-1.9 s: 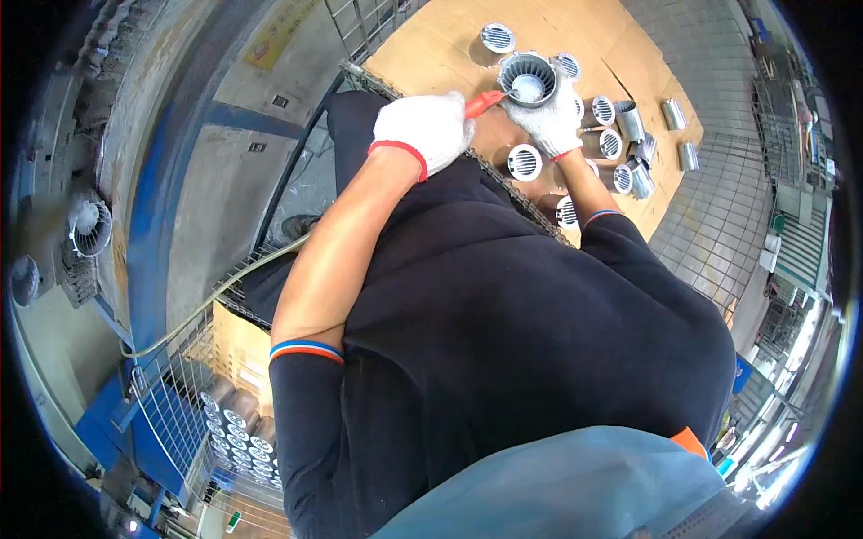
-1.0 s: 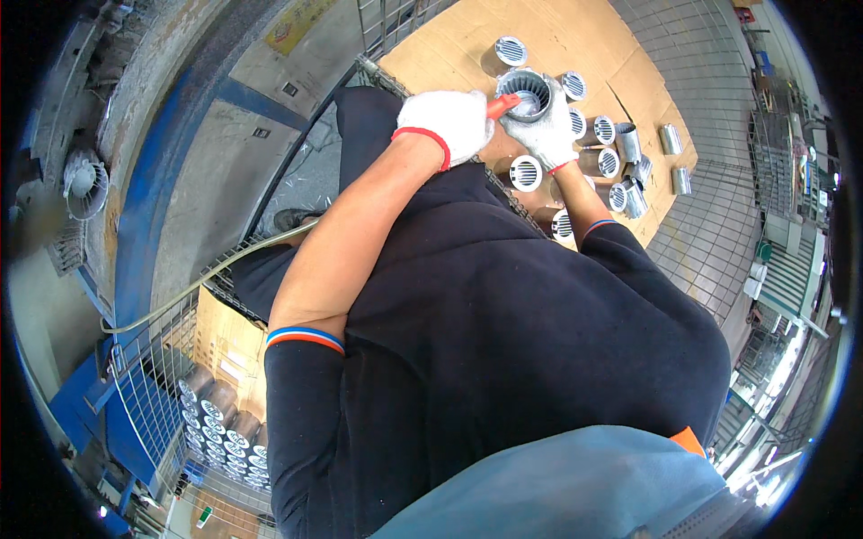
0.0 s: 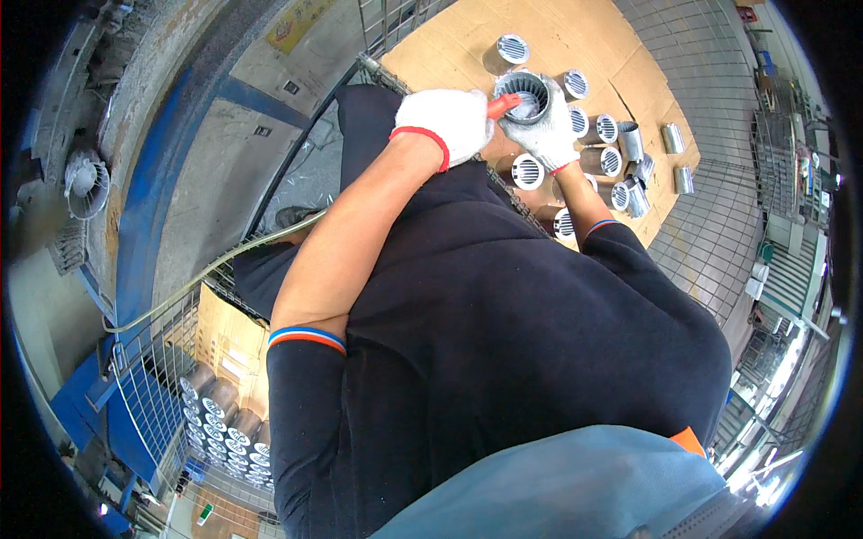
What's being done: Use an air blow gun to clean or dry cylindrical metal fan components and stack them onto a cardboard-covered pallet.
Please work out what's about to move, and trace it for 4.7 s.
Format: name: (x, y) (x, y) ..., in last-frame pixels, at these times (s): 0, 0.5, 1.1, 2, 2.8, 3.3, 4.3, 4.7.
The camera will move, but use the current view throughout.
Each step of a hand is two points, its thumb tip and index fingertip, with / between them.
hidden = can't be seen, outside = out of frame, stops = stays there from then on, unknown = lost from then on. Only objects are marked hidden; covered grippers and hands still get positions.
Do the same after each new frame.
red air blow gun: (500, 105) (485, 108) (378, 49) (58, 163) (48, 138) (67, 174) (251, 406) (227, 322)
finned metal cylinder: (522, 97) (526, 99) (497, 99) (486, 110) stops
left hand: (488, 121)/(470, 115) (470, 123)/(450, 120) (393, 81)/(369, 58) (83, 153)/(78, 162) (71, 132)/(67, 143) (96, 158)/(87, 164) (290, 440)/(265, 400) (249, 332)/(227, 319)
right hand: (502, 119)/(529, 75) (509, 118)/(542, 79) (497, 100)/(498, 85) (509, 122)/(519, 94) (529, 136)/(540, 112) (529, 132)/(541, 108) (478, 92)/(486, 63) (234, 68)/(206, 32)

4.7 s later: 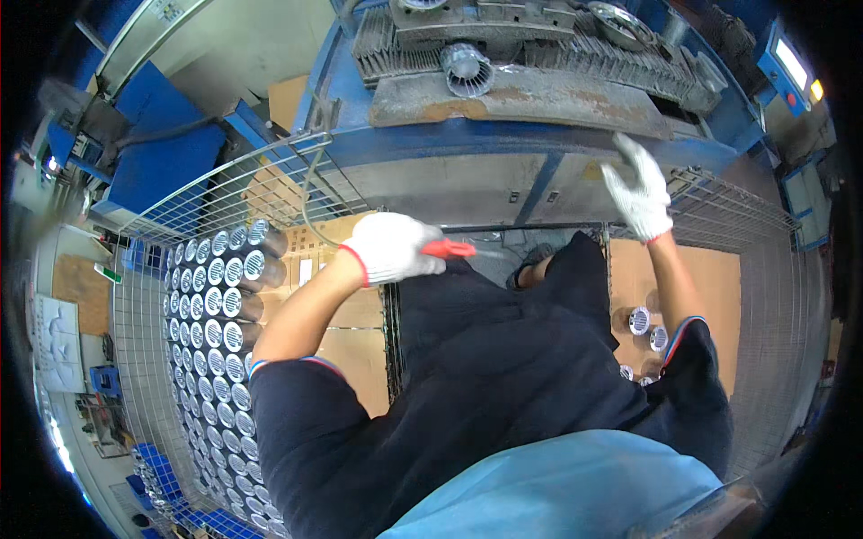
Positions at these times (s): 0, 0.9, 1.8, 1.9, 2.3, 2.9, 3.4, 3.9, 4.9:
red air blow gun: (446, 249) (406, 58) (545, 145) (548, 109) (562, 118) stops
finned metal cylinder: (421, 4) (577, 4) (689, 237) (686, 235) (676, 219) (595, 126) (542, 8) hidden hidden
finned metal cylinder: (467, 70) (467, 70) (467, 70) (467, 70) (467, 70) (467, 70) (467, 70) (454, 83) outside
left hand: (442, 272)/(428, 249) (418, 74)/(397, 68) (570, 151)/(550, 130) (567, 122)/(539, 91) (538, 142)/(508, 93) (609, 176)/(562, 84) (467, 72)/(438, 51) (432, 88)/(431, 63) outside
right hand: (607, 168)/(618, 138) (611, 28)/(611, 17) (695, 262)/(687, 272) (696, 260)/(687, 270) (685, 238)/(678, 255) (585, 179)/(616, 91) outside outside (686, 126)/(695, 119)

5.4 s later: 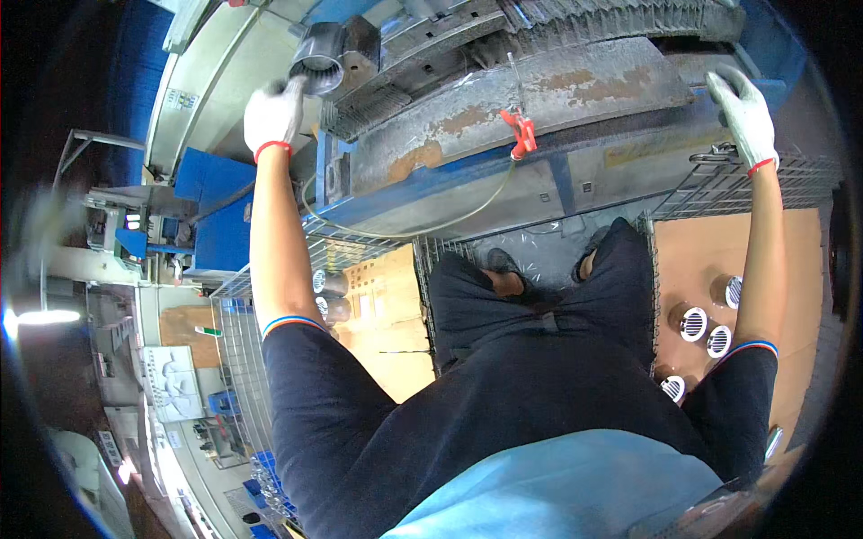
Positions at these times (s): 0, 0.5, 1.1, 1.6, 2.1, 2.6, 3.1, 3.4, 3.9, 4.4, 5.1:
finned metal cylinder: hidden hidden hidden hidden hidden (402, 455) (389, 396) (383, 389) (357, 330) (364, 138) (364, 141)
left hand: (305, 75)/(290, 87) (294, 69)/(284, 66) (301, 56)/(300, 37) (259, 164)/(250, 155) (331, 421)/(327, 418) (414, 466)/(385, 447) (394, 397)/(369, 392) (399, 400)/(367, 390) (354, 350)/(336, 330) (352, 140)/(348, 133) (356, 278)/(348, 273)
right hand: (709, 77)/(713, 69) (710, 77)/(710, 67) (715, 71)/(719, 64) (725, 63)/(725, 53) (720, 56)/(720, 55) (723, 47)/(728, 49) (730, 52)/(729, 49) unknown

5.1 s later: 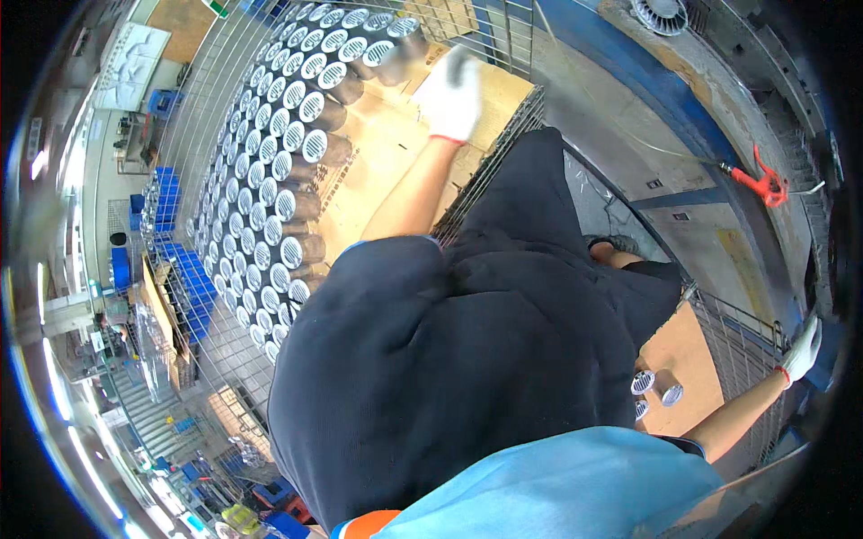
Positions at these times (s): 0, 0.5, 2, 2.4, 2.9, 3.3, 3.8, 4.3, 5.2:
finned metal cylinder: (324, 148) (324, 148) (386, 150) stops
left hand: (473, 64)/(465, 52) (352, 146)/(352, 152) (365, 173)/(363, 160) (366, 162)/(357, 150) stops

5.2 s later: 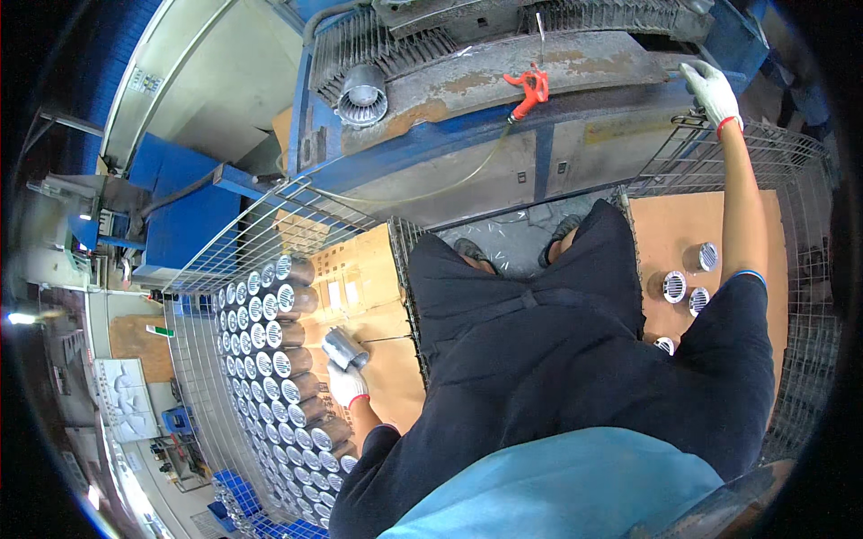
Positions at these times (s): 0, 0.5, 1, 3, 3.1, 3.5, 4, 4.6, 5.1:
left hand: (347, 363)/(336, 359) (354, 366)/(338, 363) (360, 353)/(338, 343) (397, 235)/(390, 209) (408, 219)/(390, 195) (495, 141)/(466, 110) (486, 136)/(463, 110) (413, 219)/(415, 189) (386, 246)/(397, 231)

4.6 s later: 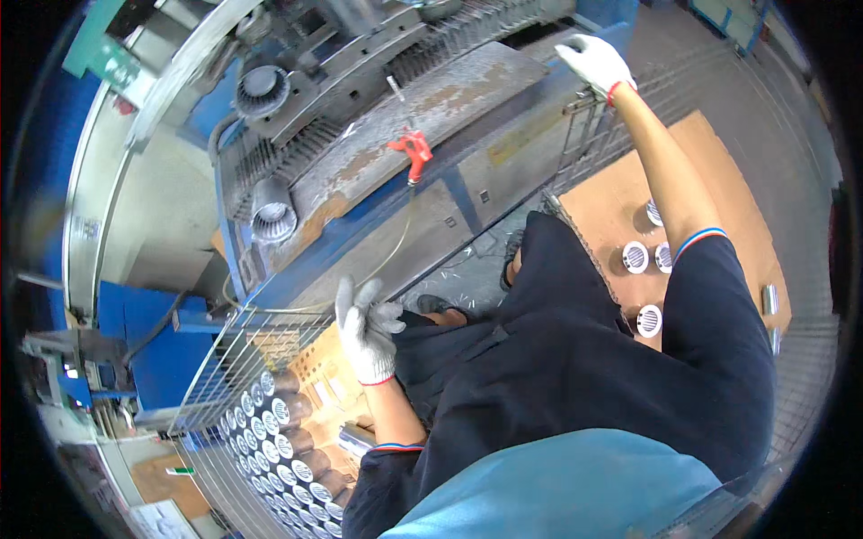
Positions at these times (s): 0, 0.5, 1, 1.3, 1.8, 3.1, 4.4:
left hand: (353, 308)/(347, 277) (342, 336)/(349, 318) (344, 340)/(350, 319) (345, 336)/(351, 316) (347, 338)/(353, 316) (342, 346)/(348, 321) (344, 351)/(350, 337)
right hand: (560, 51)/(567, 46) (562, 47)/(567, 43) (564, 46)/(569, 44) (563, 45)/(569, 41) (565, 45)/(570, 42) (569, 46)/(576, 34) (406, 19)/outside

